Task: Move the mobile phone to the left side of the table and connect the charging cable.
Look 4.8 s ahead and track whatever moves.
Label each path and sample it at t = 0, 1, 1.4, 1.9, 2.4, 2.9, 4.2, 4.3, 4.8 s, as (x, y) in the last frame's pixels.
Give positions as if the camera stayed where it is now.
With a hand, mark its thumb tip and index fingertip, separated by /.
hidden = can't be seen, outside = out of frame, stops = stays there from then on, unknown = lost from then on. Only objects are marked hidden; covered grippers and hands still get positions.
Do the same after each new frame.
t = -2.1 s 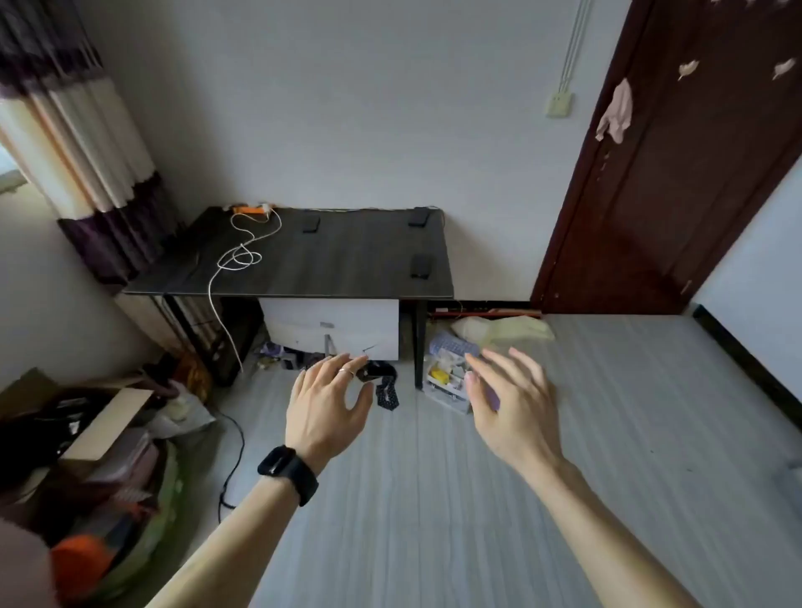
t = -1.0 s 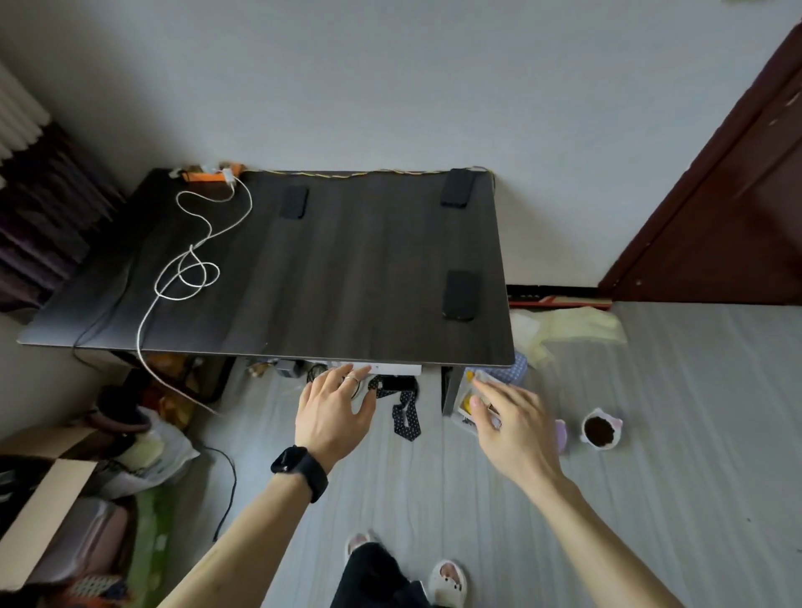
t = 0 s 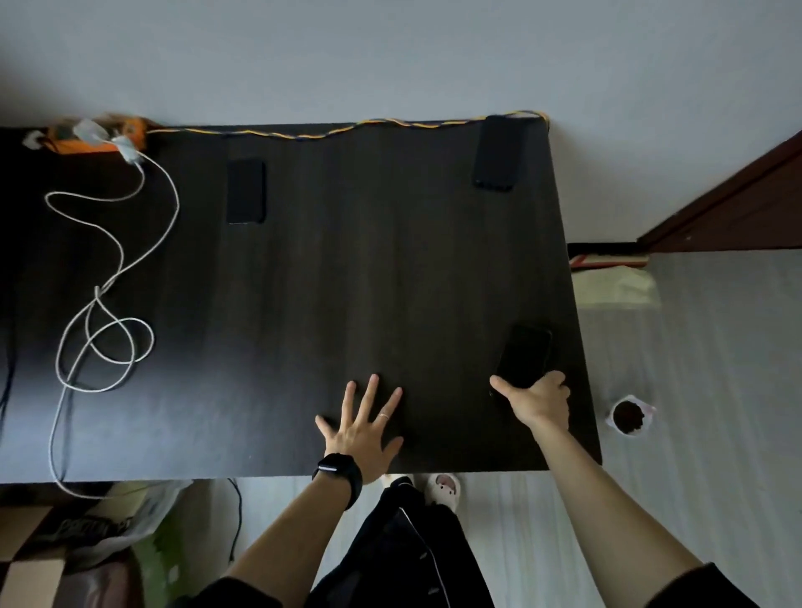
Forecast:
black phone with silver rim: (523, 360) (286, 491) (92, 551) outside outside outside hidden hidden hidden
small white charger plug: (34, 139) (34, 139) (34, 139) (34, 139) (34, 139) (34, 139) (34, 139) (34, 139) (2, 140)
left hand: (401, 437)/(398, 388) (236, 513)/(239, 514) (48, 597)/(31, 555) outside outside outside outside outside (6, 259)/outside
right hand: (493, 380)/(547, 377) (326, 524)/(320, 499) (104, 593)/(85, 592) (8, 519)/(23, 486) (72, 453)/(91, 441) (178, 400)/(202, 374) outside/(11, 130) outside/(13, 125) outside

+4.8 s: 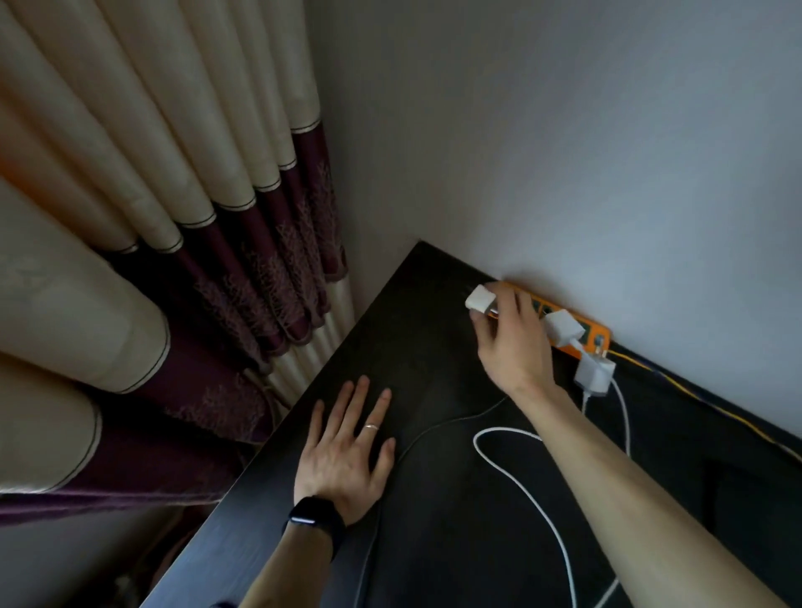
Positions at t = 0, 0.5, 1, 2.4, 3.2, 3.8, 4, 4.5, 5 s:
small white charger plug: (480, 300) (535, 299) (528, 297) (518, 301) stops
black multi-head charging cable: (378, 520) (378, 520) (378, 520) (378, 520) (378, 520) outside hidden hidden hidden
left hand: (389, 438)/(383, 387) (390, 437)/(384, 387) (393, 437)/(385, 386) (392, 438)/(383, 388) outside/(317, 568) outside outside outside unknown
right hand: (477, 314)/(487, 289) (538, 308)/(542, 281) (531, 304)/(531, 282) (523, 305)/(525, 289) outside outside outside unknown

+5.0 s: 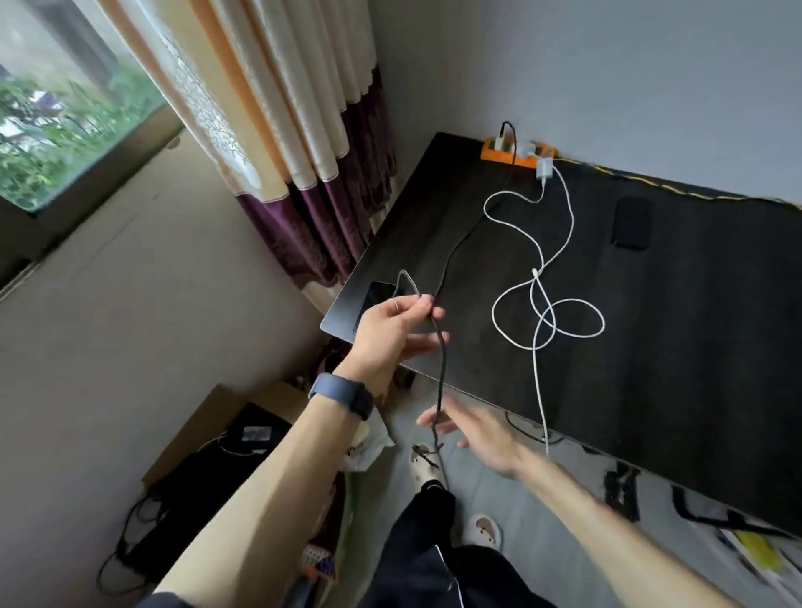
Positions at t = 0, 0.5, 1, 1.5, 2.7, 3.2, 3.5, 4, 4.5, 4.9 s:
black multi-head charging cable: (439, 332) (460, 384) (393, 422) (362, 418) (343, 415) (323, 447) (335, 416) (332, 420) (335, 439) (341, 431)
left hand: (432, 299)/(434, 304) (436, 420)/(450, 474) (384, 427)/(383, 443) (310, 439)/(307, 451) (302, 438)/(300, 453) (298, 440)/(307, 441) (300, 387)/(300, 366) (310, 377)/(319, 379) (308, 374)/(326, 371) (318, 366)/(334, 361)
right hand: (442, 388)/(419, 419) (495, 342)/(477, 349) (402, 405)/(390, 427) (407, 406)/(425, 417) (375, 413)/(381, 424) (332, 453)/(350, 405) (333, 433)/(335, 446) (322, 435)/(325, 436) (328, 410)/(325, 414) (338, 401)/(337, 404)

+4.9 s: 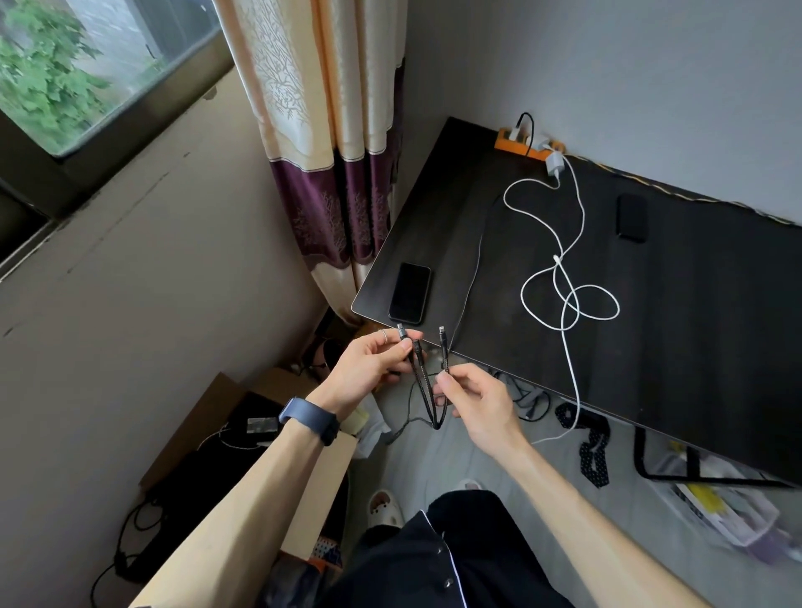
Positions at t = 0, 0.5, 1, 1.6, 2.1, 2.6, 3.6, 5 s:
black phone with silver rim: (410, 293) (410, 293) (412, 287) (443, 269) (452, 290) (442, 267) (453, 267) (406, 297)
black multi-head charging cable: (432, 407) (455, 405) (474, 385) (488, 387) (465, 381) (481, 365) (470, 363) (427, 354)
left hand: (409, 342)/(421, 338) (396, 360)/(375, 353) (429, 309)/(400, 292) (454, 261)/(449, 276) (474, 277)/(465, 296) (438, 273)/(432, 262) (448, 265)/(436, 260) (395, 296)/(403, 263)
right hand: (439, 376)/(435, 380) (469, 350)/(472, 359) (505, 334)/(493, 343) (501, 332)/(500, 344) (469, 304)/(482, 325) (501, 285)/(475, 290) (485, 285)/(466, 298) (450, 329)/(454, 308)

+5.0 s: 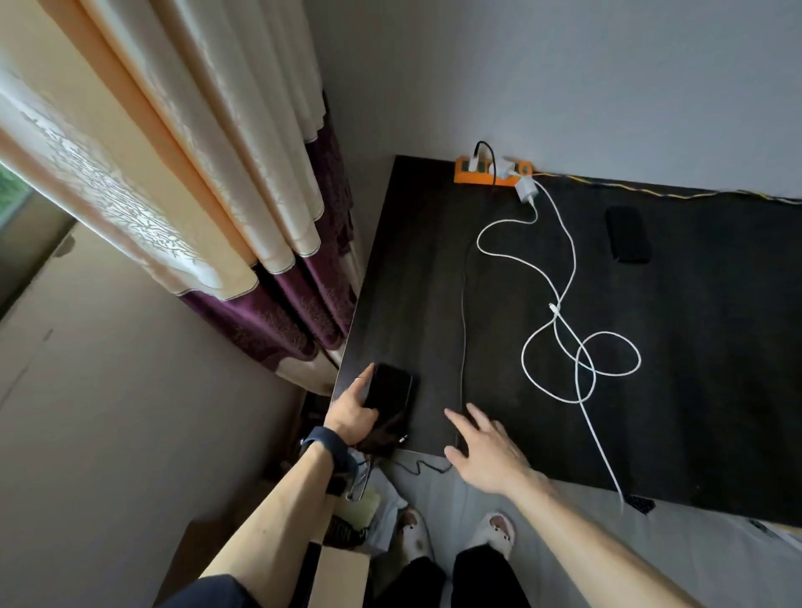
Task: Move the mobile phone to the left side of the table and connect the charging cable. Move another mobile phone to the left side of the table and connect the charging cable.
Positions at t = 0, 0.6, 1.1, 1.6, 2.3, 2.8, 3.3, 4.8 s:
black phone with silver rim: (387, 405) (381, 379) (374, 381) stops
dark blue-black phone: (628, 234) (628, 234) (628, 234) (628, 234) (628, 234) (628, 234) (628, 234) (617, 381)
black multi-head charging cable: (426, 465) (434, 459) (420, 380) stops
left hand: (373, 414)/(374, 364) (388, 387)/(360, 351) (394, 422)/(373, 387) (394, 419)/(375, 383) (409, 418)/(397, 383) (566, 369)/(560, 330) (656, 287)/(634, 259) (652, 420)/(614, 378)
right hand: (447, 446)/(446, 408) (439, 458)/(451, 413) (443, 457)/(451, 412) (448, 457)/(451, 411) (470, 445)/(480, 400) (691, 403)/(694, 378) (703, 337)/(710, 313) (631, 381)/(625, 390)

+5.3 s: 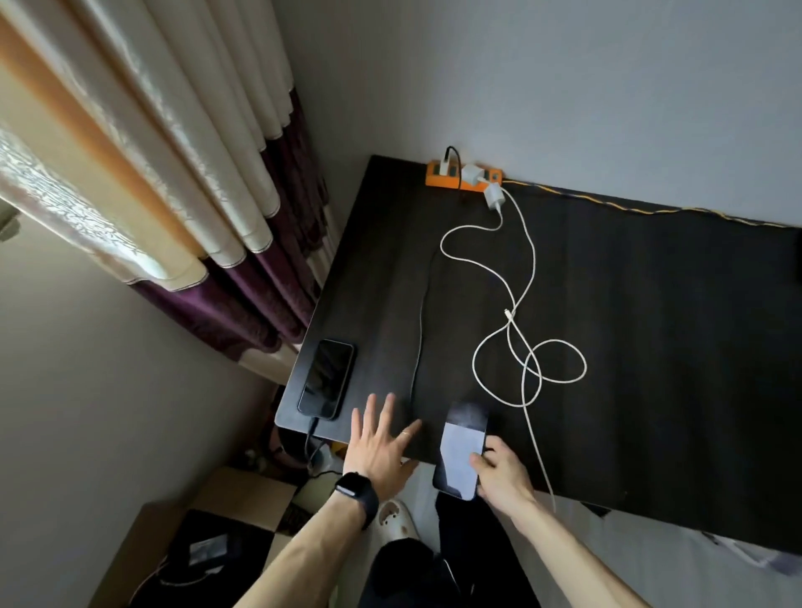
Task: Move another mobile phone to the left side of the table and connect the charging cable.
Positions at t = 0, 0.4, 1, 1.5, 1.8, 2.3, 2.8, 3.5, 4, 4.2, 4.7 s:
dark blue-black phone: (460, 451) (426, 418) (402, 396) (398, 402) (396, 391) stops
shorter white cable with charger: (513, 306) (513, 306) (513, 306) (513, 306) (513, 306) (513, 306) (546, 300) (550, 304) (631, 264) (614, 271) (614, 271)
longer white cable with charger: (555, 361) (555, 361) (555, 361) (555, 361) (555, 361) (555, 361) (630, 380) (569, 375) (554, 378) (556, 382) (585, 365)
left hand: (414, 457)/(417, 413) (357, 426)/(364, 391) (357, 417)/(361, 381) (355, 418)/(362, 381) (366, 390)/(371, 379) (487, 356)/(474, 332) (543, 305)/(548, 309) (557, 308)/(549, 315) (545, 349)/(520, 337) (554, 344)/(531, 336) (601, 313)/(608, 311)
right hand: (472, 458)/(470, 457) (435, 422)/(437, 420) (401, 402)/(420, 367) (391, 412)/(411, 369) (431, 395)/(446, 374) (525, 369)/(542, 355) (638, 383)/(647, 377) (610, 350)/(609, 355) (678, 353)/(690, 363) (588, 373)/(593, 373) (580, 364)/(577, 370)

